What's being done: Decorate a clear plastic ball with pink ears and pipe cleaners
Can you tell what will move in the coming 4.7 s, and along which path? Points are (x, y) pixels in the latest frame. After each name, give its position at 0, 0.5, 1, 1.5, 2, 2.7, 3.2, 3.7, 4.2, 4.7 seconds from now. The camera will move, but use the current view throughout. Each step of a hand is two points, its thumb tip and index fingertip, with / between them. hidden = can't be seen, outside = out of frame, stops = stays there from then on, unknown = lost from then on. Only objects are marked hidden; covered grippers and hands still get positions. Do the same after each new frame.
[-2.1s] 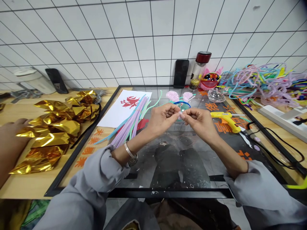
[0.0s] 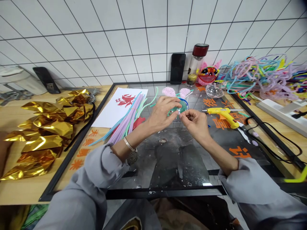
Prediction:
short lilac pipe cleaner piece: (179, 114) (179, 114) (180, 116) (180, 115) (180, 114) (181, 108) (182, 105) (180, 108) stops
left hand: (177, 112)/(182, 109) (178, 113)/(180, 111) (178, 113)/(179, 113) (177, 112)/(178, 112) (178, 112)/(178, 112) (174, 106)/(174, 104) (173, 103)/(173, 102) (173, 108)/(172, 106) (174, 108)/(172, 108) (174, 108)/(173, 108)
right hand: (180, 115)/(181, 120) (181, 117)/(183, 122) (182, 115)/(184, 121) (187, 113)/(187, 116) (185, 115)/(185, 117) (189, 112)/(189, 110) (182, 114)/(185, 100) (177, 117)/(182, 103) stops

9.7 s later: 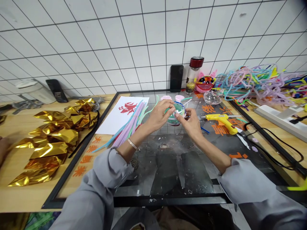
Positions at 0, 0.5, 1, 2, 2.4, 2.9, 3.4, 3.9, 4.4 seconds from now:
left hand: (175, 109)/(174, 112) (178, 115)/(175, 112) (174, 114)/(175, 111) (177, 115)/(175, 111) (177, 114)/(174, 111) (176, 115)/(172, 109) (175, 114)/(171, 108) (173, 113)/(173, 109) (176, 112)/(173, 109)

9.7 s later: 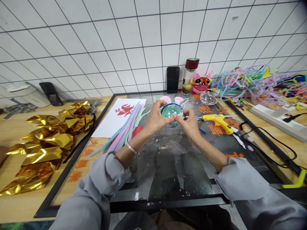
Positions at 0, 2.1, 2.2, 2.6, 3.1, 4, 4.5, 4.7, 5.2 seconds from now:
yellow hot glue gun: (219, 120) hidden (229, 108) (223, 100) (215, 102) (201, 106) stops

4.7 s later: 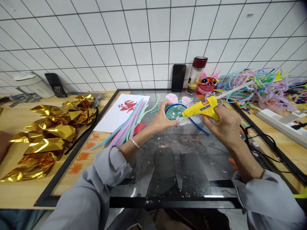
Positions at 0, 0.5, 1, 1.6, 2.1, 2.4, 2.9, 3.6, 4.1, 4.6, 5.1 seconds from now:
yellow hot glue gun: (205, 109) (208, 108) (206, 109) (210, 107) (213, 116) (214, 120) (219, 124) stops
right hand: (204, 115)/(210, 118) (207, 116)/(212, 118) (206, 116)/(210, 118) (207, 116)/(216, 119) unknown

